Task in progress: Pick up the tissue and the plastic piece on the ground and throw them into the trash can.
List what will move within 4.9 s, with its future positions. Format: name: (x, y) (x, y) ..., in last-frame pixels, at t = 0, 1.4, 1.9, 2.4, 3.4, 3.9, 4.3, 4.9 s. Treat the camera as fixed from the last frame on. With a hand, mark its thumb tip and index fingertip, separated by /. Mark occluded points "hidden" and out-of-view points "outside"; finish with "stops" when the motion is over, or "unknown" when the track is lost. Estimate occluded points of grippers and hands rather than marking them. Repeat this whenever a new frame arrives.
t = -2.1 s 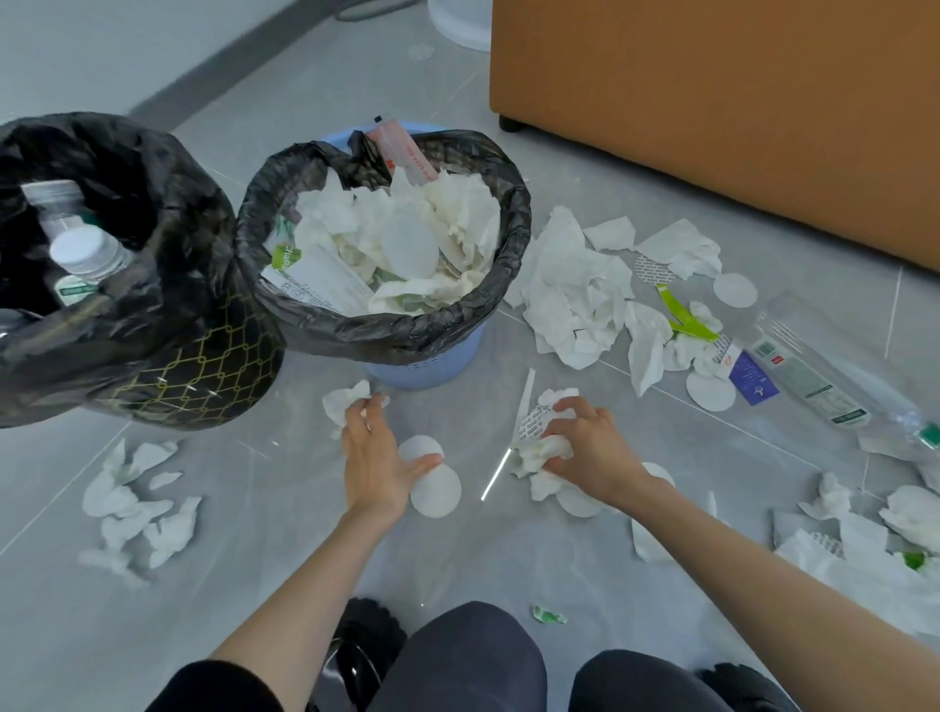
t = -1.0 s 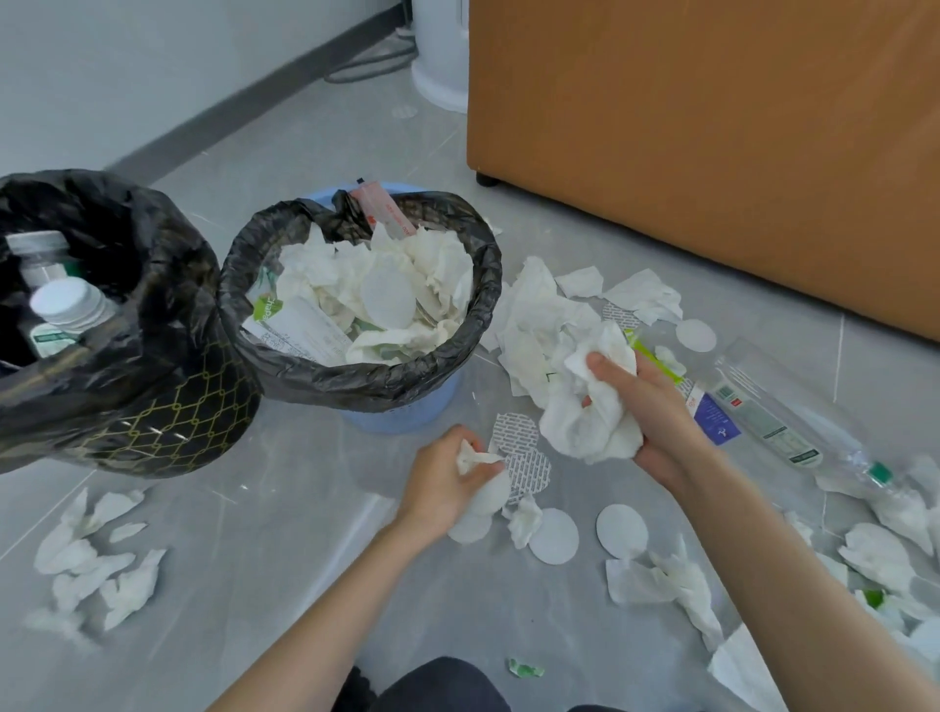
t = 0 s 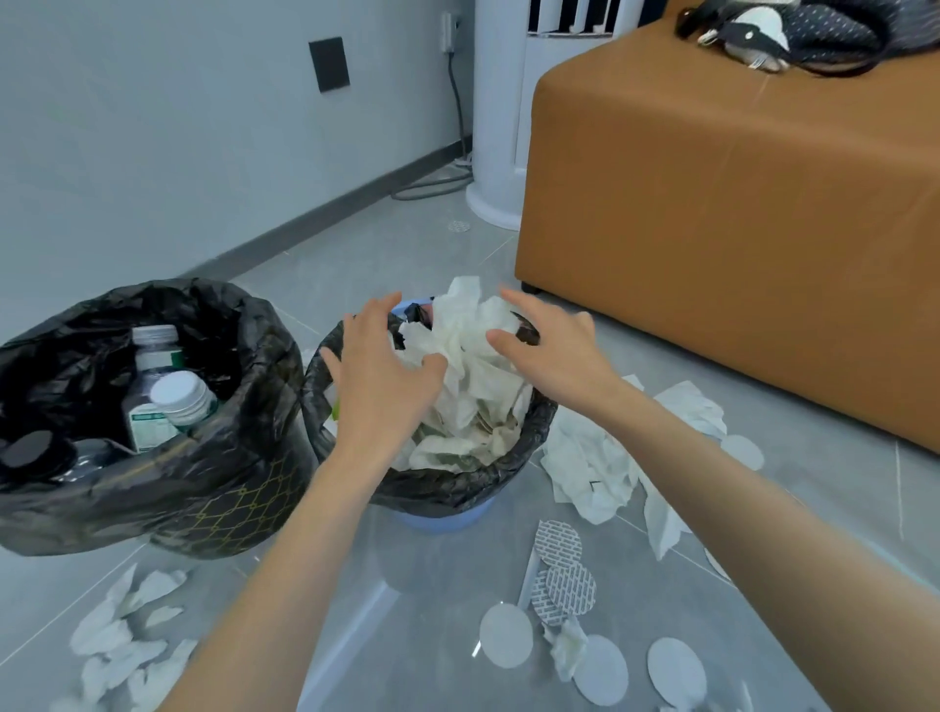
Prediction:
crumpled tissue wad: (473, 345) (448, 349) stops
white round seal: (505, 634) (520, 633) (530, 597) (517, 640) (594, 628) (593, 640) (592, 553) (593, 583)
white round seal: (599, 669) hidden (618, 674) (628, 651) (715, 648) (708, 668) (705, 628) (712, 626)
printed round seal: (571, 589) (571, 589) (571, 589) (571, 589) (672, 626) (670, 651) (658, 605) (660, 604)
printed round seal: (548, 600) (548, 600) (548, 600) (548, 600) (591, 647) (590, 661) (588, 580) (578, 608)
printed round seal: (557, 543) (557, 543) (557, 543) (557, 543) (557, 543) (557, 543) (557, 543) (580, 554)
left hand: (431, 354)/(400, 290) (512, 650)/(518, 580) (534, 589)/(520, 573) (525, 631)/(506, 606) (599, 642)/(584, 605) (595, 651)/(586, 614) (605, 561)/(577, 509) (603, 600)/(576, 526)
right hand: (493, 323)/(497, 282) (582, 662)/(575, 629) (613, 693)/(618, 641) (609, 661)/(632, 609) (699, 658)/(703, 609) (689, 695)/(710, 640) (689, 629)/(702, 587) (695, 626)/(702, 587)

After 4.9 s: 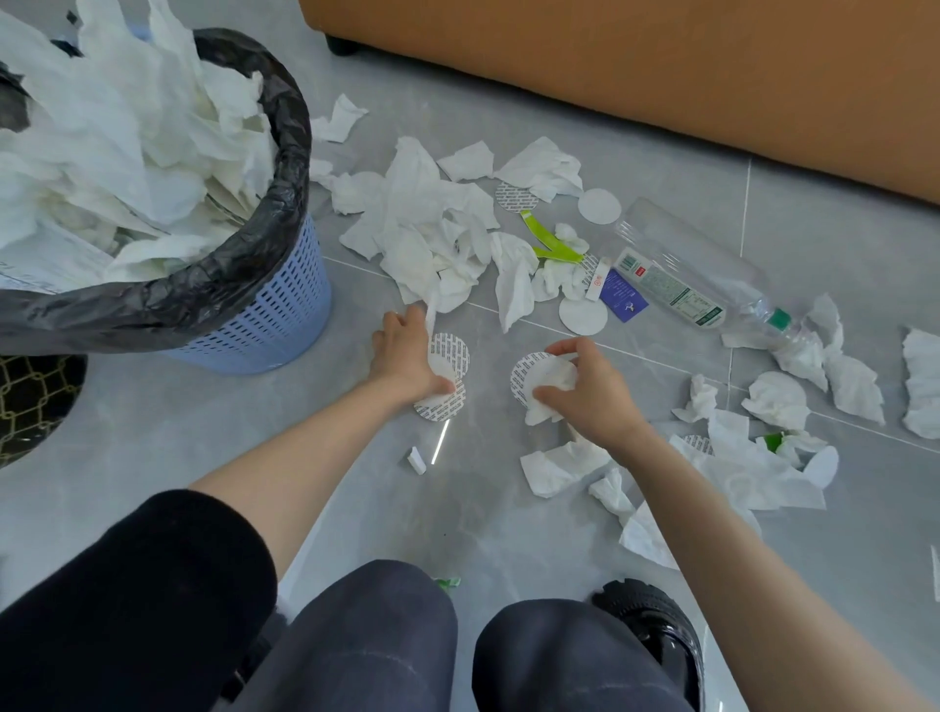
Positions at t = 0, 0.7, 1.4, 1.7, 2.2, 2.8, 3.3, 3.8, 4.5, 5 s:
white round seal: (438, 374) (480, 369) (254, 118) outside hidden hidden hidden hidden hidden hidden
white round seal: (549, 379) (565, 448) (374, 116) (169, 97) hidden hidden hidden hidden hidden hidden
printed round seal: (529, 377) (547, 451) (341, 92) (111, 62) hidden hidden hidden hidden hidden hidden
printed round seal: (441, 402) (499, 387) (293, 109) (74, 108) hidden hidden hidden hidden hidden hidden
printed round seal: (448, 354) (486, 341) (242, 66) outside hidden hidden hidden hidden hidden hidden
large white tissue: (734, 477) (734, 477) (734, 477) (734, 477) (734, 477) (734, 477) (734, 477) (688, 478) (830, 395) (752, 399)
clear plastic sheet with tissue scraps: hidden hidden hidden hidden hidden hidden (582, 492) (608, 496) (664, 420) (616, 396)
left hand: (458, 387)/(424, 325) (488, 350)/(473, 334) (229, 52)/(187, 27) outside (147, 201)/(122, 146) (233, 112)/(209, 18) (564, 340)/(571, 288) (620, 534)/(640, 442) (631, 396)/(665, 389) (681, 486)/(710, 373)
right hand: (540, 384)/(548, 347) (560, 448)/(556, 433) (341, 85)/(352, 99) (138, 62)/(148, 22) (189, 190)/(181, 193) (371, 164)/(355, 160) (649, 416)/(658, 375) (684, 506)/(680, 445) (831, 407)/(853, 361) (757, 414)/(748, 387)

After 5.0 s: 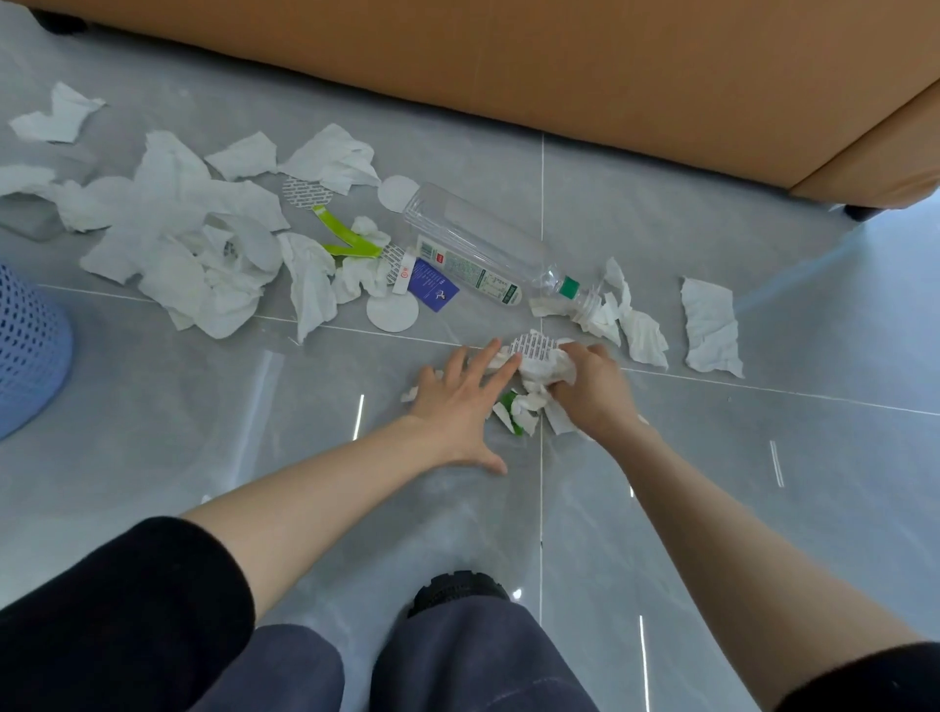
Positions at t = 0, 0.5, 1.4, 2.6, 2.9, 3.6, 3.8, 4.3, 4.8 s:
large white tissue: (546, 370) (627, 429) (561, 398) outside outside outside stops
clear plastic sheet with tissue scraps: (426, 391) (504, 382) (435, 338) outside outside outside outside stops
left hand: (504, 465)/(515, 350) (493, 427)/(498, 389) (437, 330)/(419, 324) outside outside outside outside (111, 186)/(129, 121) (190, 287)/(128, 183)
right hand: (564, 380)/(557, 355) (629, 425)/(631, 433) (568, 396)/(578, 410) outside outside outside outside (277, 227)/(274, 184) (229, 276)/(197, 191)

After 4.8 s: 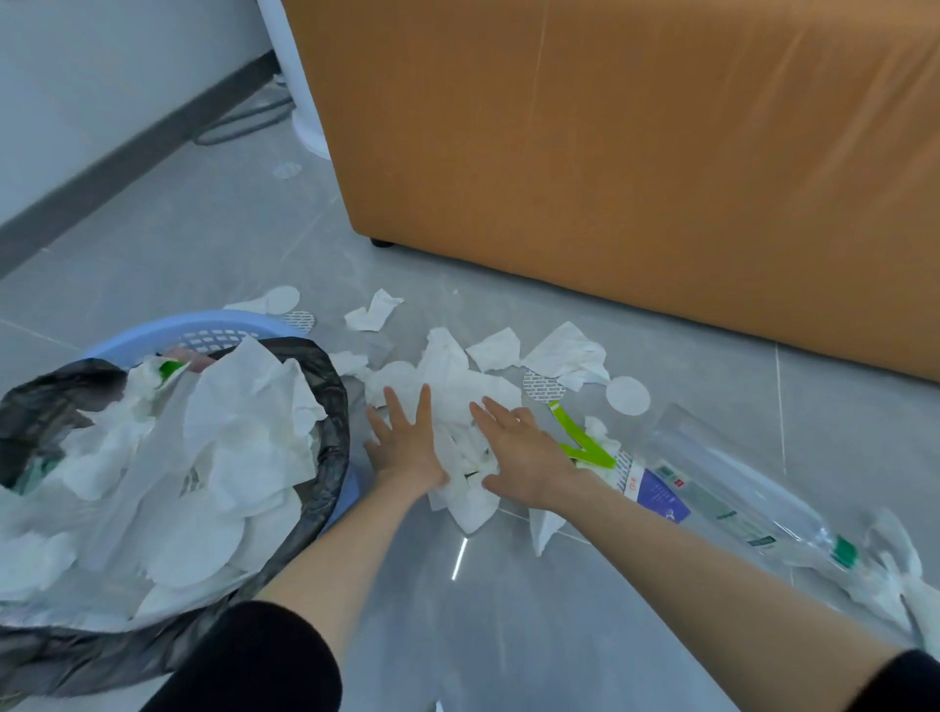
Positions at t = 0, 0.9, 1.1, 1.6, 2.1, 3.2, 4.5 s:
bunch of white tissues: (461, 423) (515, 386) (458, 297) (166, 416) (219, 440) (236, 454) (276, 451)
left hand: (446, 471)/(421, 382) (488, 395)/(492, 378) (448, 298)/(443, 289) (122, 456)/(120, 474) (198, 496)/(188, 484) (261, 465)/(192, 387) (263, 484)/(226, 419)
right hand: (485, 474)/(472, 396) (553, 390)/(545, 400) (493, 304)/(484, 299) (205, 447)/(133, 402) (250, 483)/(236, 465) (228, 310)/(232, 313) (239, 324)/(291, 327)

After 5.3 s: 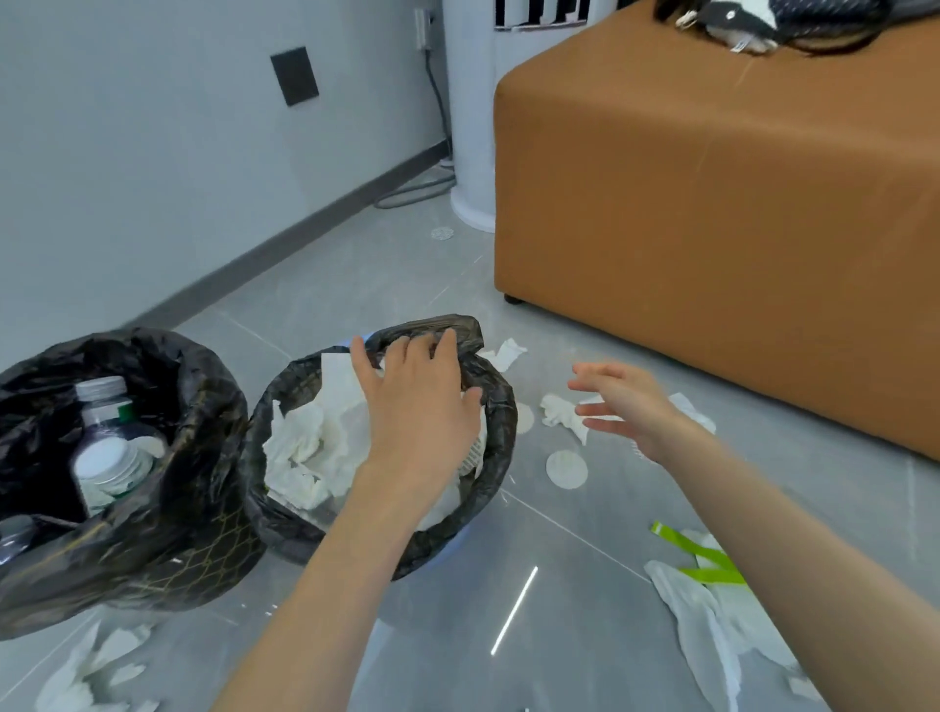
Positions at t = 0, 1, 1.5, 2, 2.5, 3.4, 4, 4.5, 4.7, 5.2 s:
tissue scrap with clear plastic film: hidden (517, 407) (552, 442) (569, 503) (575, 556) (554, 614) (551, 540) (583, 562) (589, 561) (598, 378)
flat tissue with printed seal: (690, 414) (678, 414) (646, 451) (646, 552) (661, 586) (616, 621) (619, 633) (673, 596) (684, 569) (692, 406)
left hand: (473, 372)/(447, 314) (567, 413)/(533, 383) (575, 450)/(553, 427) (609, 562)/(595, 504) (594, 563)/(597, 541) (555, 633)/(564, 592) (557, 546)/(545, 543) (584, 569)/(572, 564) (584, 569)/(572, 564) (619, 404)/(605, 396)
right hand: (577, 376)/(571, 369) (661, 440)/(659, 403) (645, 471)/(642, 446) (666, 562)/(665, 538) (668, 597)/(661, 550) (608, 625)/(624, 579) (611, 636)/(638, 596) (661, 594)/(660, 579) (671, 561)/(672, 540) (672, 400)/(664, 377)

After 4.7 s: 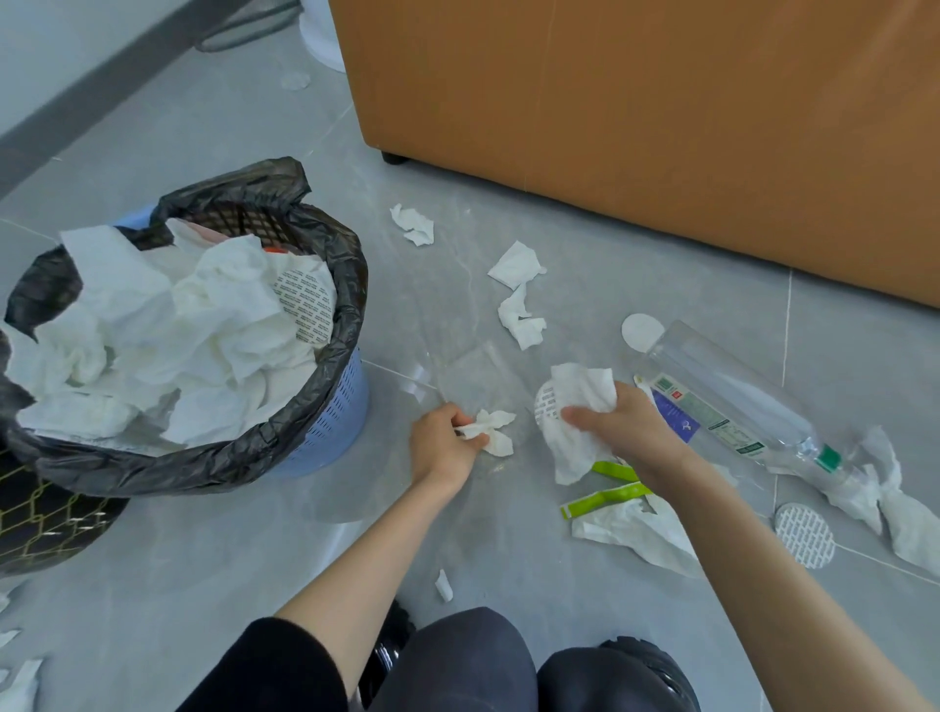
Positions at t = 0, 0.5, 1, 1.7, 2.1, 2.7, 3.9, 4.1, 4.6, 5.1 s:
tissue scrap with clear plastic film: (489, 427) (441, 212) (133, 274) (117, 253) (152, 264) (166, 301) (166, 301) (166, 301) hidden hidden
flat tissue with printed seal: (574, 415) (558, 233) (222, 266) (246, 275) (256, 283) stops
green plastic strip: (608, 490) (608, 490) (608, 490) (608, 490) (608, 490) (608, 490) (608, 490) (608, 490) (605, 480) (632, 488)
long crumpled tissue: (640, 531) (640, 531) (640, 531) (640, 531) (640, 531) (640, 531) (620, 481) (594, 477) (612, 482) (621, 408)
left hand: (485, 435)/(471, 433) (468, 242)/(448, 233) (158, 286)/(122, 267) (190, 304)/(159, 257) (224, 322)/(215, 309) (465, 309)/(472, 258) (447, 566)/(471, 535) (464, 544)/(469, 536) (556, 498)/(548, 488) (564, 488)/(560, 485)
right hand: (562, 411)/(564, 391) (534, 229)/(528, 204) (205, 267)/(211, 174) (256, 296)/(239, 263) (279, 308)/(273, 301) (568, 339)/(550, 321) (625, 488)/(620, 452) (594, 495)/(612, 434) (609, 499)/(631, 465) (615, 417)/(626, 413)

